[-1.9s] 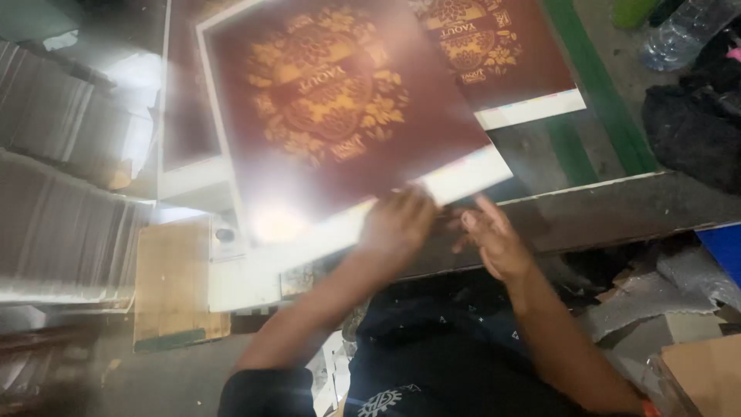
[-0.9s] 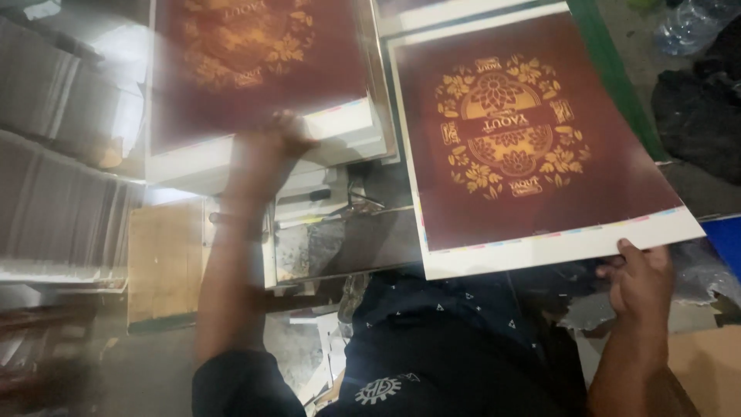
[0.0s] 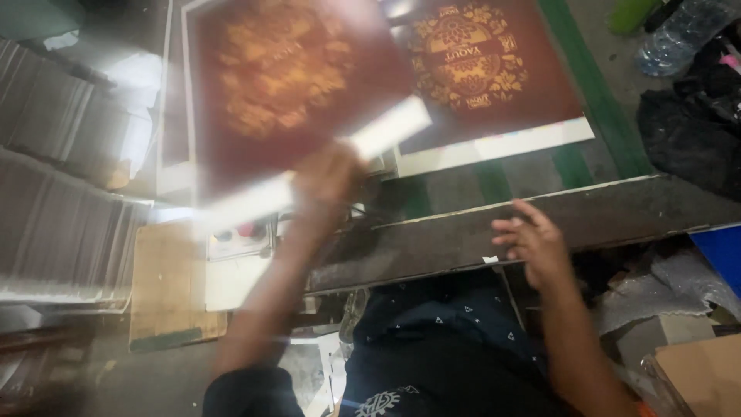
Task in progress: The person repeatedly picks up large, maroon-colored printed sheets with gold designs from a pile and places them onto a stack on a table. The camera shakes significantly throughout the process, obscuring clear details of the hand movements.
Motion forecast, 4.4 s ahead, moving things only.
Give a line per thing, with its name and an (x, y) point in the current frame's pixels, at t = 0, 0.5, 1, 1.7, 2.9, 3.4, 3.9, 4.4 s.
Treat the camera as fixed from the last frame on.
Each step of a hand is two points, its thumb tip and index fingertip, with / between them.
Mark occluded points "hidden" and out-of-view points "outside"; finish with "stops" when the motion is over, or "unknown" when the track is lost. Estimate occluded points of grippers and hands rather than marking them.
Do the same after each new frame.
maroon sheet with gold design: (287, 70) (374, 107) (513, 132) (485, 91) hidden hidden hidden hidden
maroon sheet with gold design: hidden (206, 62) (256, 49) (255, 51) (457, 104) (508, 135) (485, 87) (485, 39)
maroon sheet with gold design: hidden hidden hidden hidden (241, 51) (257, 62) (253, 52) (333, 86)
left hand: (360, 162)/(355, 164) (414, 216)/(400, 190) (315, 148)/(294, 142) (300, 142)/(289, 138) (318, 145)/(314, 142) (306, 148)/(288, 136) (269, 118)/(272, 127) (426, 217)/(423, 200)
right hand: (516, 219)/(519, 200) (514, 203)/(514, 188) (627, 257)/(632, 241) (588, 167)/(591, 154) (591, 221)/(594, 205) (621, 245)/(620, 229) (587, 185)/(586, 171) (462, 217)/(455, 192)

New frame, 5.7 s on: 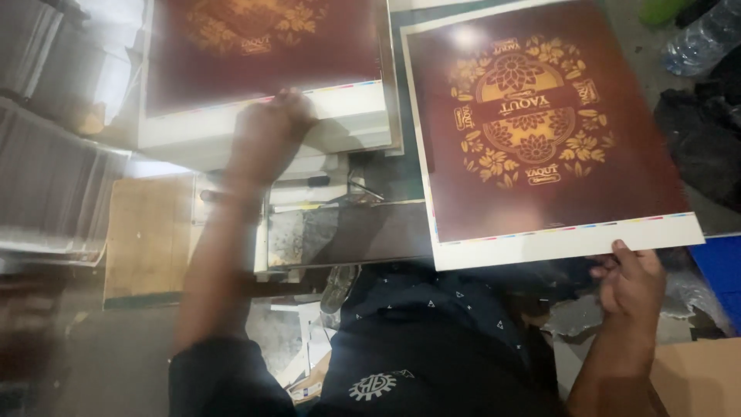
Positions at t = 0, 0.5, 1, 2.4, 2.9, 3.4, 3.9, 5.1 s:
maroon sheet with gold design: (535, 118) (500, 72) outside outside hidden hidden hidden hidden
maroon sheet with gold design: (261, 29) (265, 28) (283, 13) (468, 107) (398, 29) (398, 29) (398, 29) hidden
maroon sheet with gold design: hidden hidden hidden (254, 47) (240, 33) (387, 55) (517, 122) (511, 17)
maroon sheet with gold design: hidden hidden hidden hidden hidden (206, 69) (206, 69) (337, 64)
left hand: (320, 123)/(299, 105) (318, 127)/(293, 107) (341, 130)/(346, 122) (323, 118)/(296, 117) (300, 86)/(299, 80) (467, 202)/(461, 170) (334, 127)/(303, 92) (456, 193)/(448, 174)
right hand: (618, 240)/(621, 230) (574, 162)/(574, 154) (506, 185)/(505, 172) (610, 201)/(617, 186) (569, 167)/(572, 155) (532, 175)/(535, 160) (640, 243)/(645, 229) (504, 201)/(496, 176)

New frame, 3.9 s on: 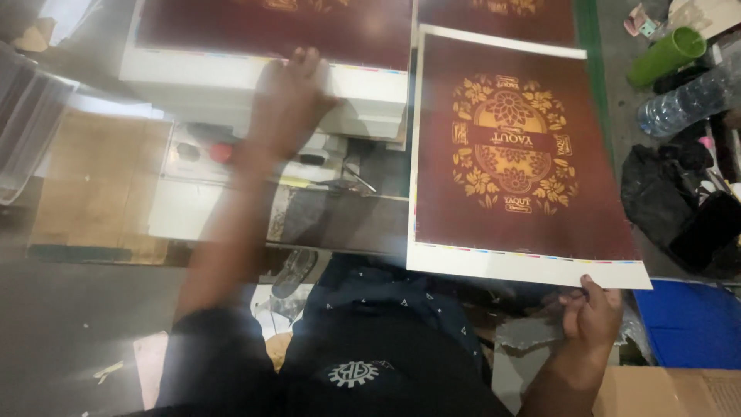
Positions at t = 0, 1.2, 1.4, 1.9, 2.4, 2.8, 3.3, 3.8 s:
maroon sheet with gold design: (515, 148) (558, 50) (558, 50) hidden hidden hidden hidden hidden
maroon sheet with gold design: (276, 21) (385, 46) (408, 57) (511, 137) (510, 154) (513, 110) (513, 110) hidden
maroon sheet with gold design: hidden outside outside outside (289, 22) (294, 9) (401, 65) (502, 121)
left hand: (342, 108)/(317, 62) (455, 203)/(453, 183) (471, 227)/(468, 194) (339, 117)/(300, 116) (329, 86)/(312, 97) (320, 67)/(318, 67) (445, 227)/(452, 208) (343, 107)/(319, 68)
right hand: (585, 277)/(591, 266) (488, 218)/(483, 194) (507, 204)/(504, 191) (588, 285)/(594, 270) (578, 283)/(583, 273) (574, 240)/(581, 229) (490, 226)/(484, 202) (583, 270)/(590, 255)

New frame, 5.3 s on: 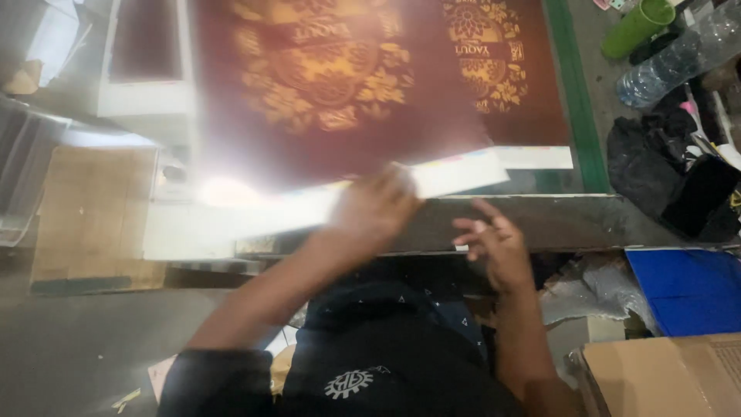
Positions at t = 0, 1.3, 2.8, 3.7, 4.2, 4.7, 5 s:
maroon sheet with gold design: (326, 60) (484, 157) hidden hidden hidden hidden hidden
maroon sheet with gold design: (146, 37) (240, 38) (465, 120) (485, 128) (505, 67) (505, 67) hidden
maroon sheet with gold design: hidden hidden (236, 45) (269, 54) (301, 62) (398, 94) (472, 122)
left hand: (406, 210)/(412, 188) (277, 109)/(271, 113) (308, 128)/(288, 103) (323, 151)/(318, 149) (384, 201)/(372, 184) (404, 211)/(396, 188) (313, 133)/(284, 94)
right hand: (481, 222)/(482, 200) (569, 276)/(571, 266) (566, 253)/(571, 238) (555, 235)/(560, 222) (517, 231)/(520, 214) (511, 224)/(513, 211) (565, 258)/(571, 242)

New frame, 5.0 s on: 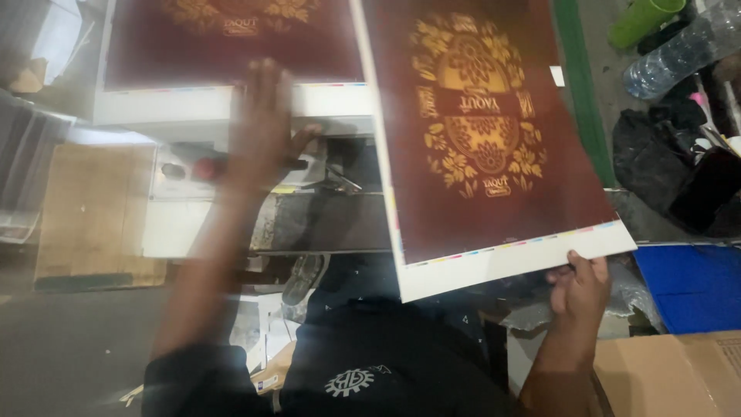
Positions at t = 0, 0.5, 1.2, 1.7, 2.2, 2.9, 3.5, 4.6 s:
maroon sheet with gold design: (482, 114) (502, 151) (489, 75) (518, 26) hidden hidden hidden hidden
maroon sheet with gold design: (237, 32) (250, 32) (254, 12) (346, 38) (470, 86) (497, 140) (481, 59) hidden
maroon sheet with gold design: hidden hidden hidden (149, 17) (149, 17) (249, 23) (220, 10) (500, 128)
left hand: (319, 123)/(289, 83) (304, 144)/(308, 116) (298, 119)/(303, 96) (426, 212)/(439, 189) (351, 161)/(333, 125) (301, 145)/(302, 130) (266, 105)/(266, 85) (286, 136)/(288, 106)
right hand: (573, 254)/(579, 238) (584, 278)/(586, 267) (571, 185)/(571, 176) (462, 221)/(455, 194) (572, 231)/(577, 217) (570, 264)/(575, 252) (550, 212)/(566, 200) (597, 270)/(605, 249)

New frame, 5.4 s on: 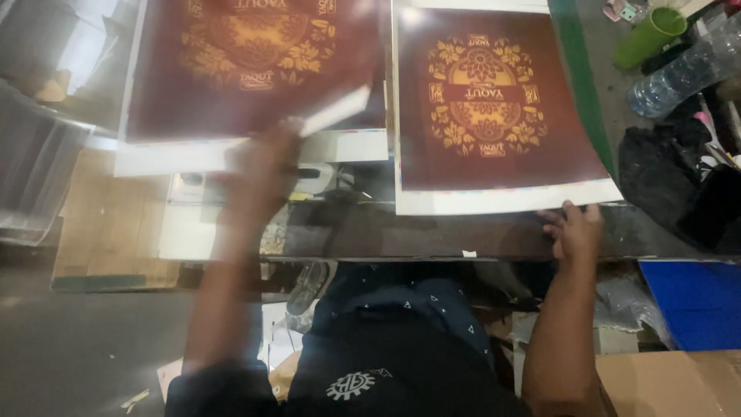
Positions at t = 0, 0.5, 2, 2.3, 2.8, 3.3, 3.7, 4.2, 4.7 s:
maroon sheet with gold design: (487, 101) (498, 58) hidden hidden hidden hidden hidden hidden hidden
maroon sheet with gold design: (255, 44) (318, 58) (510, 115) (514, 91) (514, 91) hidden hidden hidden hidden
maroon sheet with gold design: hidden (150, 64) (286, 45) (307, 47) (391, 74) (498, 122) (513, 157) (504, 118) (525, 59)
maroon sheet with gold design: hidden hidden hidden hidden outside outside outside (342, 25) (417, 47)
left hand: (292, 137)/(297, 126) (398, 201)/(408, 176) (315, 166)/(321, 156) (332, 172)/(334, 157) (444, 239)/(442, 210) (320, 133)/(285, 84) (297, 100)/(283, 97) (314, 146)/(317, 136) (389, 189)/(388, 171)
right hand: (567, 201)/(574, 189) (484, 220)/(485, 200) (567, 216)/(572, 203) (553, 224)/(563, 209) (471, 217)/(465, 208) (585, 261)/(597, 245) (589, 281)/(596, 270) (573, 216)/(586, 201) (508, 219)/(507, 201)

